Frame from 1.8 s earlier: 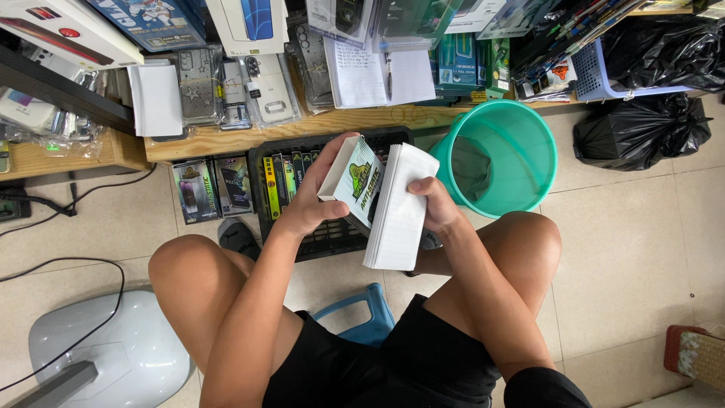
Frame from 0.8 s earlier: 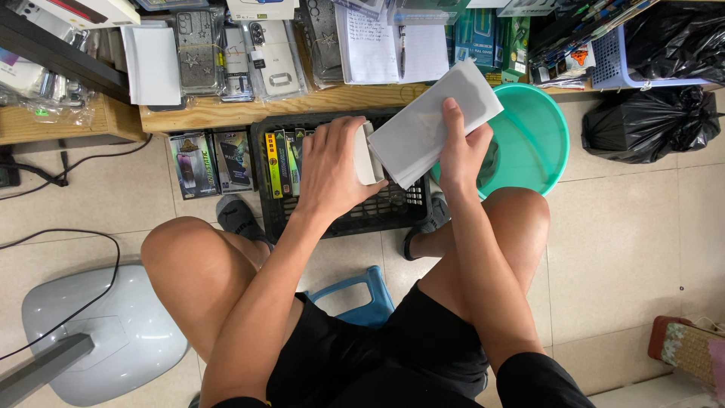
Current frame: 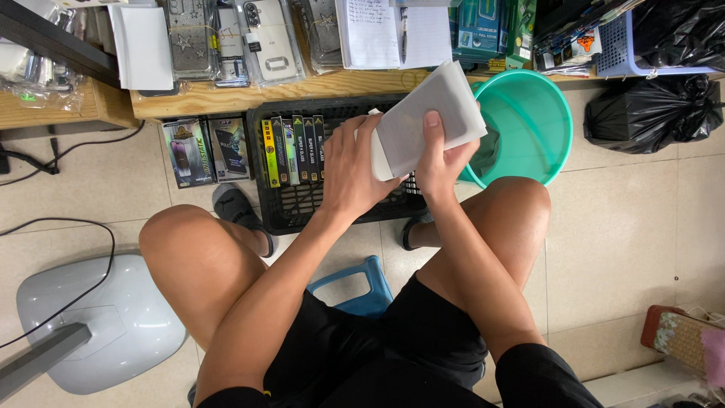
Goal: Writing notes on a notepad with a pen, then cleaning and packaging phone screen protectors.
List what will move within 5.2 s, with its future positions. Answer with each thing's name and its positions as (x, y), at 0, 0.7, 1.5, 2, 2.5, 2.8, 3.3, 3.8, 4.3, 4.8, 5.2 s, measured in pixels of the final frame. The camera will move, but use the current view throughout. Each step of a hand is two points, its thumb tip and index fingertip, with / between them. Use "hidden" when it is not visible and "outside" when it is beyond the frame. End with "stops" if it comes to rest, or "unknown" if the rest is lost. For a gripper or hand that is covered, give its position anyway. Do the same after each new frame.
screen protector box: (378, 147) (390, 155) (384, 148) (355, 125) (376, 143) (367, 134) (365, 131) (383, 140) (394, 144) stops
stack of white screen protector sleeves: (431, 118) (438, 128) (392, 147) (350, 113) hidden hidden hidden hidden hidden hidden hidden
left hand: (401, 178)/(381, 116) (413, 197)/(399, 122) (412, 178)/(395, 112) (378, 145)/(330, 72) (354, 116)/(348, 105) (345, 114)/(346, 103) (356, 127)/(342, 95) (367, 138)/(369, 96) (374, 147)/(377, 95) stops
right hand: (425, 116)/(437, 109) (406, 165)/(428, 101) (376, 199)/(400, 100) (364, 167)/(372, 122) (387, 128)/(420, 89) (380, 137)/(397, 105) (356, 161)/(366, 109) (353, 182)/(375, 110) (362, 179)/(381, 113) (364, 181)/(378, 117) (368, 184)/(381, 117)

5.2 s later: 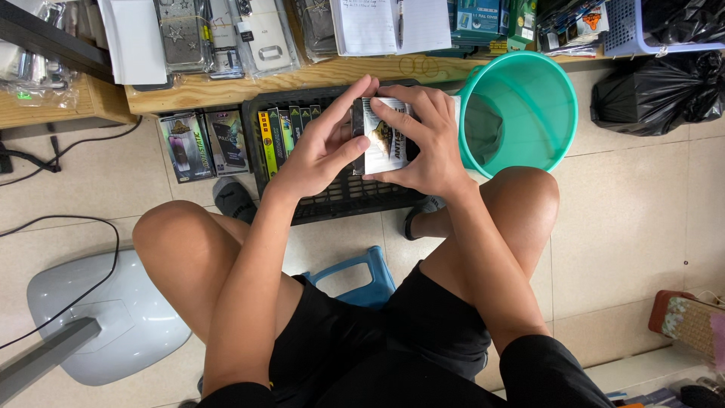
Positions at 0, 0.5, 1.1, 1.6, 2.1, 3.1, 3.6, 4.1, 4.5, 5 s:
screen protector box: (390, 135) (393, 136) (389, 137) (388, 137) (388, 131) (384, 132) (368, 130) (370, 148) (375, 154) (385, 148)
left hand: (369, 141)/(369, 82) (350, 115)/(356, 80) (348, 118)/(363, 82) (346, 113)/(363, 84) (348, 112)/(344, 110) (377, 135)/(371, 95) (365, 127)/(352, 85) (345, 132)/(332, 124) (343, 140)/(339, 134) (352, 130)/(349, 116)
right hand: (361, 175)/(372, 105) (354, 167)/(364, 105) (349, 167)/(364, 107) (347, 159)/(360, 108) (355, 158)/(361, 100) (378, 136)/(382, 95) (357, 132)/(364, 98) (346, 185)/(349, 121) (355, 193)/(355, 125) (355, 185)/(360, 121)

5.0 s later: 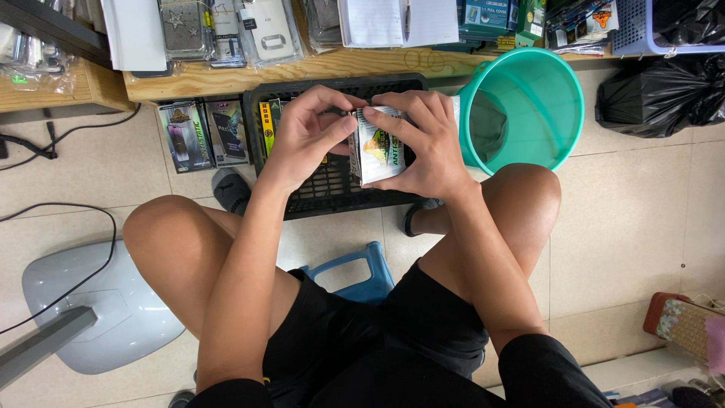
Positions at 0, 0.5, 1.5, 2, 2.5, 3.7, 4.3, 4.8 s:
screen protector box: (390, 143) (388, 119) (303, 127) (274, 132) stops
open lined notebook: (400, 22) (400, 22) (400, 22) (400, 22) (400, 22) (394, 9) (531, 102) (481, 213)
black and clear pen: (408, 18) (408, 18) (408, 18) (408, 18) (408, 18) (440, 55) (618, 161) (529, 281)
left hand: (356, 123)/(353, 109) (368, 119)/(379, 89) (339, 117)/(319, 92) (381, 158)/(370, 128) (396, 165)/(389, 135) (386, 160)/(395, 151) (419, 159)/(414, 152) (447, 239)/(434, 203)
right hand: (357, 180)/(364, 114) (352, 158)/(383, 82) (332, 143)/(341, 144) (268, 158)/(296, 142) (303, 129)/(305, 121) (411, 30)/(412, 54) (588, 153)/(569, 183) (505, 279)/(508, 303)

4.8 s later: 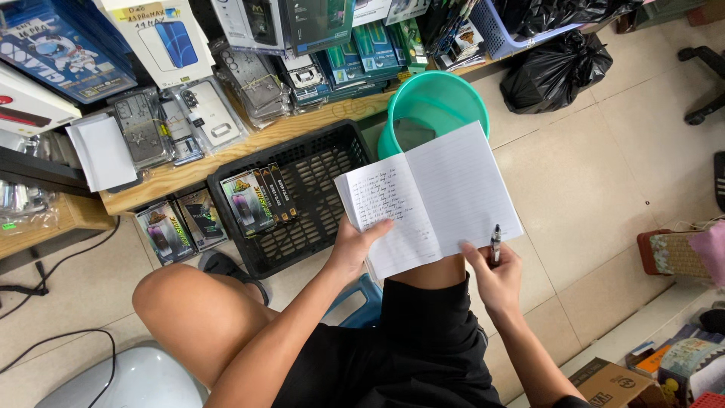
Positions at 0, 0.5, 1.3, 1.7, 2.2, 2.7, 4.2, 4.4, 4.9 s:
open lined notebook: (431, 201) (395, 200) (399, 193) (398, 189) (398, 184) (397, 181) stops
black and clear pen: (496, 246) (517, 222) (436, 212) (454, 198) (439, 215) stops
left hand: (402, 222)/(385, 201) (390, 208)/(368, 183) (393, 210)/(375, 187) (397, 218)/(382, 199) (394, 221)/(379, 201) (396, 211)/(382, 195) stops
right hand: (470, 246)/(481, 265) (548, 218)/(515, 223) (481, 203)/(417, 196) (415, 195)/(416, 193) (405, 205)/(411, 206) stops

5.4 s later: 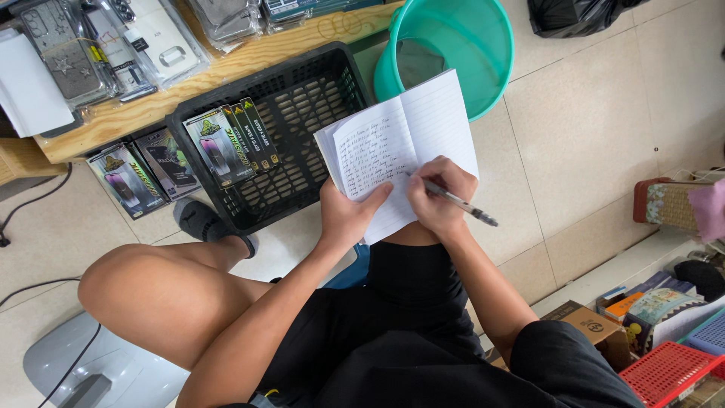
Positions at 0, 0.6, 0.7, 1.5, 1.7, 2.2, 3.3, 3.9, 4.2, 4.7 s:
screen protector box: (220, 147) (220, 147) (220, 147) (220, 147) (220, 147) (220, 147) (220, 147) (213, 155) (206, 163) (165, 181)
open lined notebook: (399, 155) (399, 167) (401, 163) (380, 173) (386, 178) (379, 127) outside stops
black and clear pen: (453, 199) (449, 161) (427, 169) (380, 182) (387, 189) (378, 134) outside stops
left hand: (395, 186)/(378, 168) (374, 192)/(358, 175) (373, 191)/(359, 173) (351, 204)/(339, 176) (359, 203)/(347, 181) (317, 155)/(271, 137) (329, 150)/(309, 129) (320, 163)/(302, 136) (307, 168)/(292, 136) (261, 178)/(264, 149)
right hand: (418, 174)/(424, 178) (438, 159)/(433, 174) (432, 167)/(415, 169) (391, 198)/(378, 190) (398, 201)/(388, 192) (372, 156)/(369, 160) (272, 132)/(269, 131) (210, 175)/(237, 156) (211, 195)/(222, 179) (169, 188)/(195, 180)

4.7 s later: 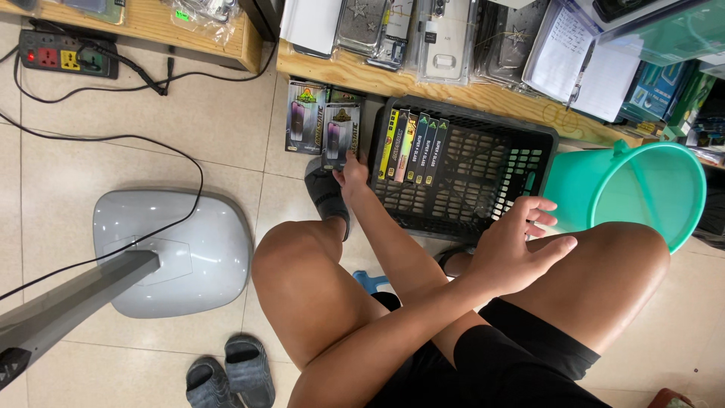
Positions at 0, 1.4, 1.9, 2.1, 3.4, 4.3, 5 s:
screen protector box: (341, 135) (394, 128) (394, 128) (394, 128) hidden hidden hidden
green plastic bucket: (629, 195) (624, 222) (628, 229) stops
grey cleaning cloth: (607, 198) (607, 198) (607, 198) (610, 205) (616, 208) (591, 220) (600, 203)
left hand: (572, 245)/(550, 209) (579, 251)/(579, 234) (623, 219)/(612, 207) (610, 214)/(599, 202) (611, 201)/(578, 205) (589, 204)/(574, 215) (596, 195)/(569, 192)
right hand: (351, 147)/(363, 151) (559, 243)/(562, 246) (589, 233)/(578, 239) (593, 219)/(580, 223) (626, 203)/(606, 220) (627, 207)/(612, 216) (585, 211)/(579, 206)

